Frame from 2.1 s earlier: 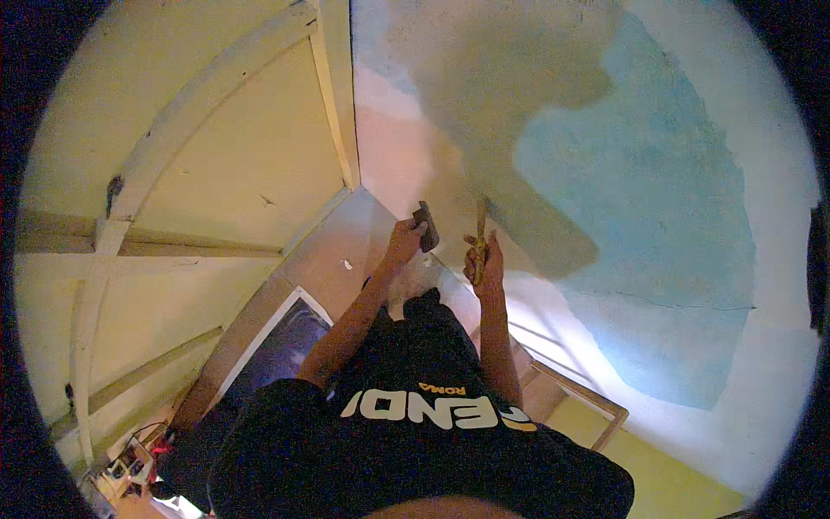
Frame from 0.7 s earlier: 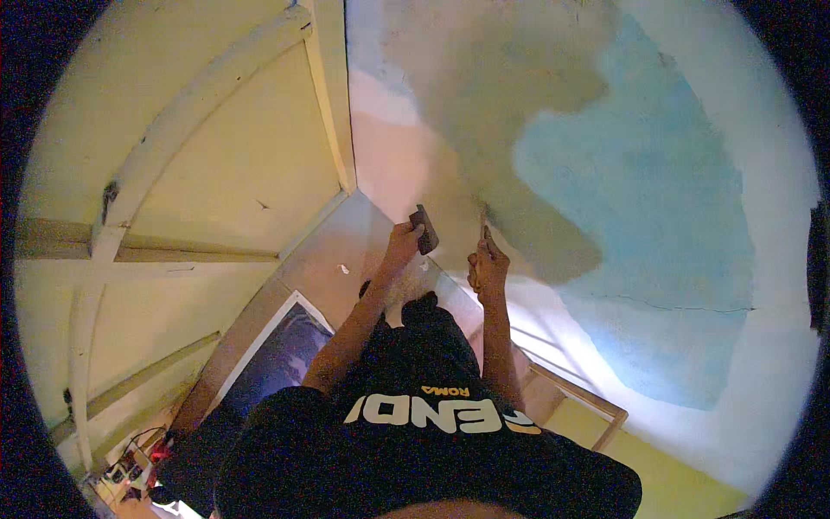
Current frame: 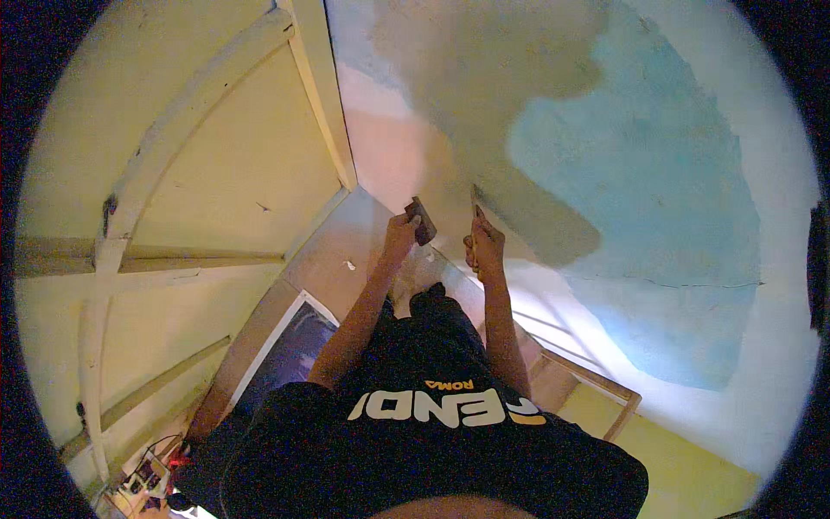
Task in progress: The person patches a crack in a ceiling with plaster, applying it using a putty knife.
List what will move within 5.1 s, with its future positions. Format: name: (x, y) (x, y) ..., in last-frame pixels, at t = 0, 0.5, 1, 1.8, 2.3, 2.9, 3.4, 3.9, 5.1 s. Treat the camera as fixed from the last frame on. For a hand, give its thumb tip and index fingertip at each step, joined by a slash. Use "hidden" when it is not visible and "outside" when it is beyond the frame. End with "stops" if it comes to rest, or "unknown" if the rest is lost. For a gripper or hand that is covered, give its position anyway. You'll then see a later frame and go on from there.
dark sandpaper sheet: (421, 222) (417, 225) (418, 228) (413, 228) (419, 227) (408, 228) (404, 229) stops
yellow-handled putty knife: (475, 221) (470, 223) (474, 225) (472, 223) (472, 219) (468, 218) (463, 216) (458, 211) (460, 217)
left hand: (418, 217)/(423, 221) (414, 220)/(418, 223) (415, 221)/(419, 226) (411, 225)/(415, 229) (413, 223)/(416, 228) (408, 221)/(413, 226) (401, 221)/(407, 227) (400, 219)/(403, 226) (398, 224)/(401, 232)
right hand: (471, 225)/(475, 208) (469, 218)/(467, 210) (472, 223)/(472, 212) (466, 225)/(468, 209) (467, 217)/(464, 208) (468, 216)/(466, 205) (462, 215)/(464, 202) (461, 209)/(461, 199) (457, 216)/(458, 202)

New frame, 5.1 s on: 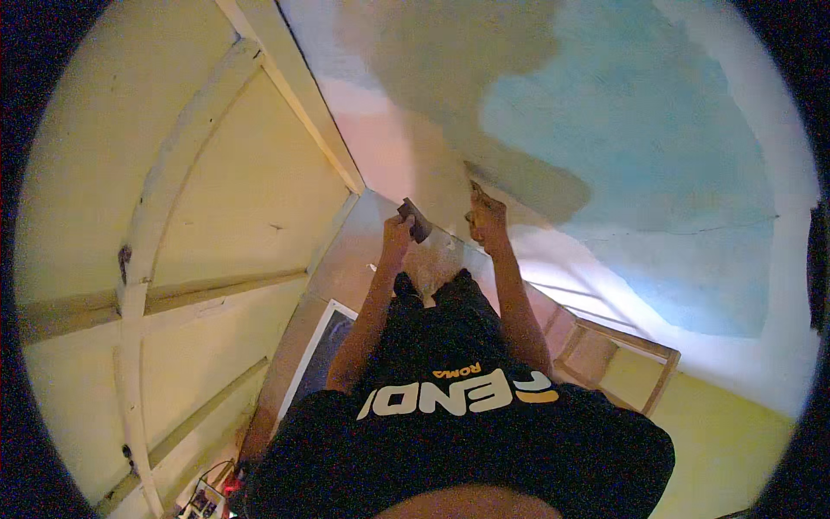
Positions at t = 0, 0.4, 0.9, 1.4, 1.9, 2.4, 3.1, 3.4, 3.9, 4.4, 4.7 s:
dark sandpaper sheet: (416, 221) (413, 224) (414, 223) (416, 222) (421, 221) (465, 149) (472, 173) (453, 137) (447, 203) (418, 225) (411, 227)
yellow-handled putty knife: (473, 197) (474, 198) (472, 192) (465, 191) (466, 188) (494, 260) (508, 278) (513, 278) (521, 244) (482, 204) (478, 204)
left hand: (413, 214)/(417, 221) (410, 219)/(415, 224) (409, 219)/(415, 224) (412, 219)/(416, 224) (414, 217)/(418, 222) (489, 186)/(477, 160) (489, 188)/(489, 186) (480, 169)/(476, 154) (451, 222)/(447, 220) (423, 231)/(422, 242) (412, 232)/(410, 241)
right hand: (470, 197)/(469, 183) (472, 197)/(471, 184) (467, 194)/(467, 180) (467, 190)/(462, 184) (465, 189)/(463, 182) (495, 263)/(494, 240) (509, 278)/(505, 265) (511, 277)/(508, 266) (518, 249)/(516, 231) (478, 208)/(479, 196) (470, 211)/(474, 194)

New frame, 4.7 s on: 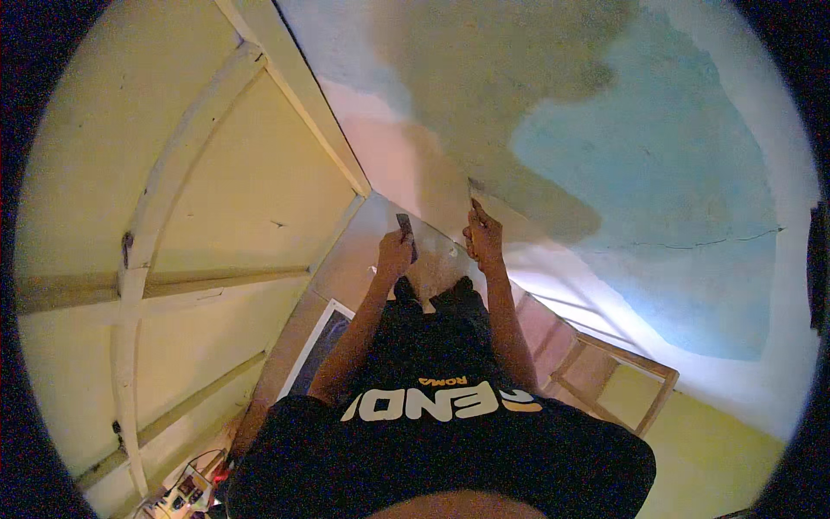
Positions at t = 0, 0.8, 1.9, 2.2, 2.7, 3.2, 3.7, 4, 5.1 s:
dark sandpaper sheet: (407, 234) (409, 236) (404, 233) (400, 239) (408, 238) (406, 238) (407, 241) (392, 242) (402, 238)
yellow-handled putty knife: (473, 213) (470, 210) (466, 206) (460, 205) (461, 199) (458, 197) (465, 196) (447, 195) (451, 194)
right hand: (465, 219)/(469, 202) (468, 209)/(469, 200) (466, 207)/(466, 197) (460, 205)/(462, 195) (455, 202)/(457, 188) (457, 199)/(456, 191) (460, 198)/(460, 187) (451, 200)/(449, 189) (449, 193)/(448, 183)

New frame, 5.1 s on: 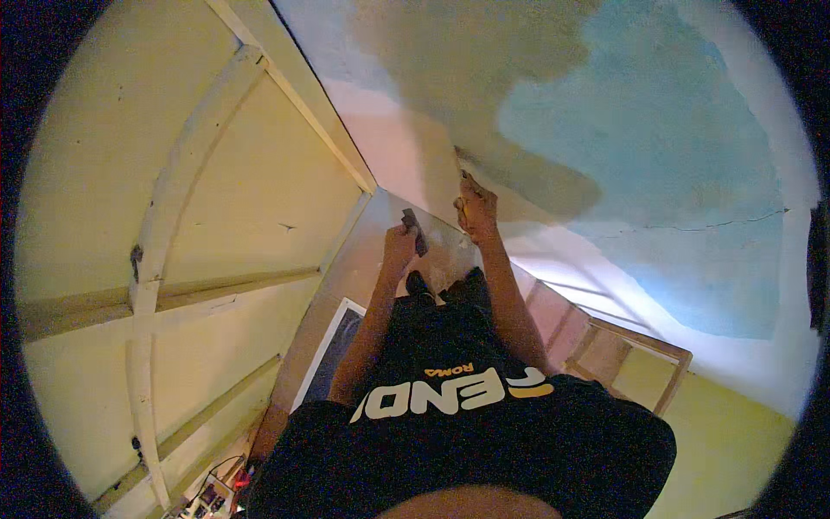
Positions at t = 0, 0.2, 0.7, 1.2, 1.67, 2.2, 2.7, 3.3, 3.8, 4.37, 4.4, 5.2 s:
dark sandpaper sheet: (415, 231) (415, 229) (410, 233) (420, 233) (407, 236) (405, 232) (436, 127) (455, 115) (525, 113) (618, 157) (612, 143) (667, 182)
yellow-handled putty knife: (463, 184) (461, 181) (468, 181) (480, 188) (460, 186) (458, 185) (507, 246) (537, 255) (546, 253) (551, 257) (551, 256) (553, 286)
left hand: (416, 229)/(420, 237) (416, 228)/(418, 238) (410, 230)/(411, 238) (416, 228)/(423, 234) (410, 229)/(415, 235) (404, 225)/(412, 232) (458, 163)/(450, 134) (483, 157)/(473, 128) (535, 158)/(548, 117) (601, 182)/(637, 169) (599, 172)/(635, 156) (637, 200)/(677, 198)
right hand: (461, 183)/(459, 173) (463, 180)/(458, 173) (464, 186)/(463, 174) (474, 190)/(474, 177) (458, 185)/(459, 170) (458, 185)/(456, 172) (507, 249)/(505, 236) (537, 259)/(535, 248) (543, 260)/(542, 245) (549, 264)/(549, 249) (548, 265)/(549, 250) (548, 289)/(550, 278)

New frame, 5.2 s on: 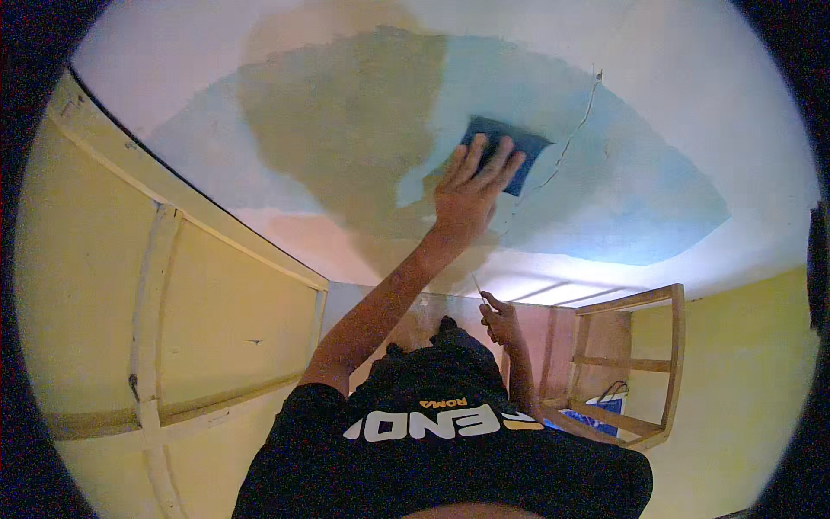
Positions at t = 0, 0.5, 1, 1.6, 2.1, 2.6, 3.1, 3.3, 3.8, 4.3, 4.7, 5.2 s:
dark sandpaper sheet: (504, 152) (400, 255) (407, 249) (365, 322) (364, 316) (353, 319) (351, 316) stops
yellow-handled putty knife: (486, 301) (481, 307) (463, 289) (395, 257) (389, 258) (385, 257) (384, 255) (388, 252) (381, 252) (373, 255) (375, 253) (386, 248)
left hand: (489, 187)/(519, 159) (408, 271)/(408, 256) (399, 244)/(403, 250) (361, 321)/(364, 316) (358, 315)/(361, 308) (347, 317)/(350, 310) (341, 314)/(346, 308) (342, 311)/(347, 305) (340, 312)/(345, 305) (335, 315)/(339, 307) stops
right hand: (481, 306)/(483, 295) (478, 313)/(479, 301) (460, 297)/(464, 284) (389, 265)/(392, 250) (386, 263)/(388, 251) (386, 261)/(385, 249) (381, 258)/(382, 249) (383, 259)/(381, 245) (377, 258)/(375, 244) (371, 255)/(371, 247) (372, 255)/(371, 247) (378, 257)/(377, 246)

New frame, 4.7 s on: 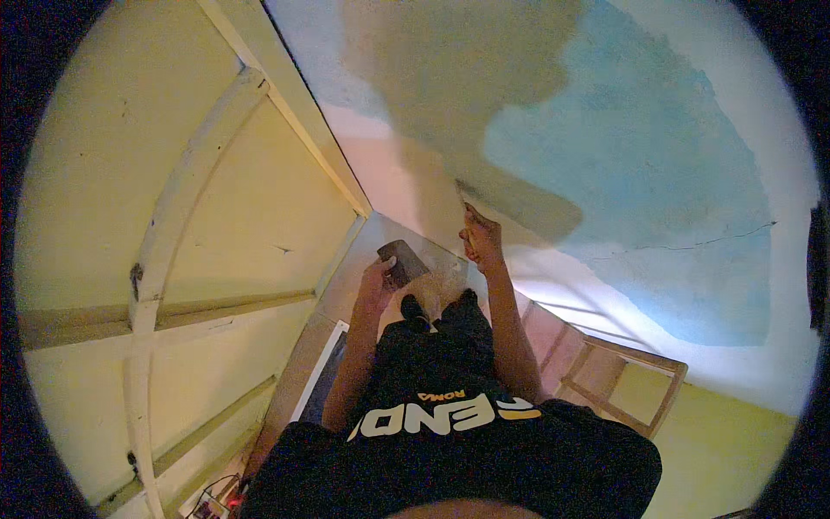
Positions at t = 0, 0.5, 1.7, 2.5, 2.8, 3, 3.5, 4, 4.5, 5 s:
dark sandpaper sheet: (403, 262) (410, 262) (405, 269) (425, 271) (426, 270) (420, 271) (425, 271) (414, 270) stops
yellow-handled putty knife: (467, 214) (478, 213) (456, 209) (464, 203) (461, 205) (464, 208) (467, 210) (459, 208) (457, 207) (452, 203)
left hand: (392, 258)/(398, 253) (396, 260)/(403, 256) (396, 265)/(402, 258) (415, 265)/(421, 258) (413, 266)/(420, 258) (414, 264)/(421, 258) (418, 264)/(424, 258) (402, 266)/(408, 260) stops

